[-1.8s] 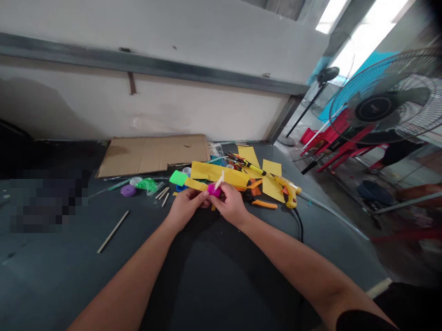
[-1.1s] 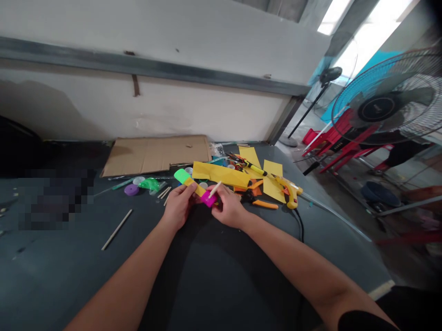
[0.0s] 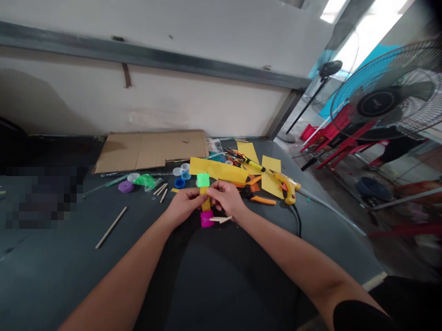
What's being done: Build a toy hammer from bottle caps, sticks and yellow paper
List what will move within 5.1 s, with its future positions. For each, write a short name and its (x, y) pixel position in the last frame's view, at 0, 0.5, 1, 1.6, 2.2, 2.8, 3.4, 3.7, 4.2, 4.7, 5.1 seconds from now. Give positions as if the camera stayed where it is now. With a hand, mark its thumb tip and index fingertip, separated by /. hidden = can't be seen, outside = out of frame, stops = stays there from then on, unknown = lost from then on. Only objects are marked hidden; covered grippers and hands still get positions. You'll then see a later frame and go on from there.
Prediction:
toy hammer with green and magenta caps: (205, 201) (205, 202) (204, 203) (200, 202) (201, 205) (200, 205) (202, 205) (200, 205) (188, 182) (200, 173) (204, 193)
left hand: (210, 197)/(211, 200) (209, 194)/(208, 203) (209, 195)/(208, 201) (207, 195)/(205, 201) (209, 195)/(207, 203) (208, 195)/(207, 204) (209, 196)/(203, 205) (210, 197)/(205, 203) (190, 177)/(189, 179) (189, 181)/(192, 186) (196, 193)/(204, 186)
right hand: (205, 189)/(211, 192) (204, 191)/(211, 194) (205, 191)/(211, 196) (207, 188)/(212, 192) (207, 191)/(209, 183) (206, 192)/(206, 182) (207, 189)/(205, 180) (206, 189)/(206, 178) (206, 197)/(203, 187) (212, 184)/(214, 182) (204, 200)/(204, 193)

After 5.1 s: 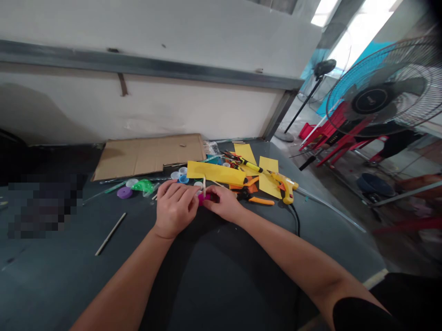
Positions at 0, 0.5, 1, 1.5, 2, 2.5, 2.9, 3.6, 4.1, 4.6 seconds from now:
toy hammer with green and magenta caps: (200, 197) (188, 203) (188, 203) (188, 203) (188, 203) (188, 203) (188, 203) (199, 203) (204, 204) (207, 204)
small yellow paper strip: (211, 205) (211, 205) (213, 197) (206, 192) (205, 191) (207, 197) (213, 187) (209, 189) (212, 189) (209, 191)
left hand: (194, 197)/(201, 190) (198, 199)/(199, 198) (195, 195)/(196, 193) (204, 197)/(202, 199) (201, 195)/(200, 199) (200, 196)/(202, 201) (194, 190)/(196, 181) (202, 191)/(201, 181) (209, 192)/(208, 188) (211, 195)/(210, 189)
right hand: (202, 203)/(202, 196) (210, 199)/(205, 193) (215, 197)/(213, 199) (210, 191)/(210, 193) (209, 191)/(202, 190) (209, 189)/(209, 191) (216, 185)/(221, 184) (211, 196)/(204, 189) (214, 190)/(210, 188) (211, 191)/(208, 190)

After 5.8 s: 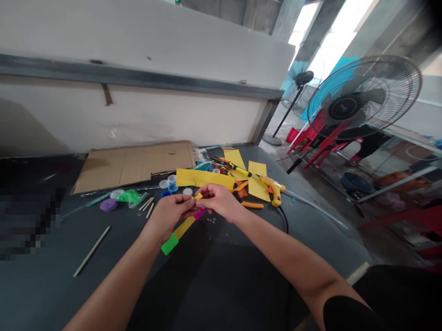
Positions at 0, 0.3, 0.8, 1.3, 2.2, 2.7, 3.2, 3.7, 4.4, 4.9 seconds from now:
toy hammer with green and magenta caps: (184, 227) (186, 226) (184, 225) (184, 223) (184, 226) (187, 231) (186, 229) (190, 228) (193, 228) (194, 228)
left hand: (197, 201)/(197, 202) (195, 203)/(197, 202) (198, 202)/(197, 204) (199, 201)/(196, 205) (199, 202)/(196, 205) (200, 213)/(200, 212) (195, 206)/(196, 205) (191, 206)/(194, 205) (185, 202)/(185, 197) (184, 202)/(185, 204)
right hand: (196, 203)/(196, 197) (195, 203)/(198, 199) (195, 203)/(198, 199) (197, 201)/(198, 200) (198, 203)/(198, 200) (199, 204)/(197, 202) (204, 195)/(201, 193) (206, 205)/(195, 209) (197, 201)/(196, 203) (199, 201)/(199, 204)

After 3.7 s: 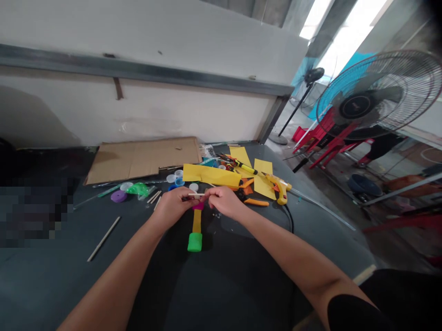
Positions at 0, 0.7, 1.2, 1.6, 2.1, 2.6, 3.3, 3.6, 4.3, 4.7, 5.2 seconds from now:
toy hammer with green and magenta caps: (197, 222) (200, 221) (201, 221) (200, 222) (197, 219) (199, 223) (197, 225) (200, 228) (201, 229) (200, 230) (198, 228)
left hand: (198, 200)/(200, 200) (192, 196)/(192, 191) (192, 196)/(192, 198) (192, 196)/(191, 198) (201, 195)/(201, 191) (210, 200)/(209, 198) (212, 203)/(204, 194) (214, 204)/(205, 194) (212, 205)/(208, 199) (212, 204)/(208, 203) (211, 204)/(206, 202)
right hand: (212, 200)/(201, 203) (204, 195)/(202, 198) (206, 196)/(206, 199) (206, 196)/(204, 199) (204, 192)/(205, 197) (212, 188)/(205, 181) (214, 191)/(208, 189) (213, 192)/(205, 190) (221, 202)/(210, 193) (218, 202)/(207, 194) (211, 196)/(210, 199)

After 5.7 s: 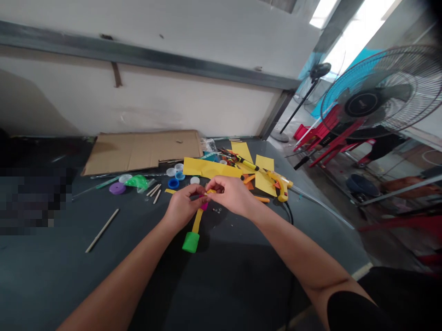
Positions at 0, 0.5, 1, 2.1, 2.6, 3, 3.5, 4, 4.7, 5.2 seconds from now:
toy hammer with green and magenta caps: (198, 221) (197, 219) (194, 219) (198, 220) (197, 220) (202, 219) (202, 218) (205, 216) (206, 218) (200, 217)
small yellow paper strip: (211, 192) (209, 192) (208, 191) (208, 192) (203, 194) (202, 196) (203, 193) (206, 190) (206, 190) (207, 186)
left hand: (210, 197)/(204, 197) (209, 194)/(208, 194) (207, 194)/(204, 197) (208, 195)/(204, 191) (203, 195)/(200, 191) (202, 195)/(199, 191) (205, 194)/(201, 190) (202, 190)/(201, 187) stops
right hand: (210, 195)/(207, 193) (208, 193)/(207, 192) (208, 194)/(206, 193) (208, 193)/(206, 190) (203, 197)/(204, 192) (207, 193)/(203, 193) (203, 193)/(204, 190) (205, 191)/(205, 188) (204, 190)/(204, 190) (205, 187)/(208, 188)

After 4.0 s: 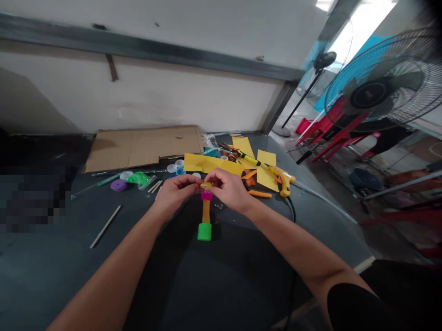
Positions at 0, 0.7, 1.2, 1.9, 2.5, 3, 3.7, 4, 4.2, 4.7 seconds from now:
toy hammer with green and magenta caps: (206, 211) (208, 214) (201, 212) (199, 213) (197, 216) (196, 216) (204, 213) stops
left hand: (203, 186)/(202, 182) (203, 187)/(203, 184) (206, 186)/(204, 185) (207, 186)/(204, 194) (202, 185)/(202, 190) (200, 185)/(195, 192) (202, 188)/(204, 187) stops
right hand: (206, 187)/(206, 184) (205, 186)/(205, 186) (206, 183)/(209, 184) (206, 184)/(208, 184) (205, 189)/(205, 187) (204, 190)/(203, 186) (210, 186)/(206, 181) (209, 187)/(205, 184) (210, 185)/(205, 186) (207, 191)/(200, 194)

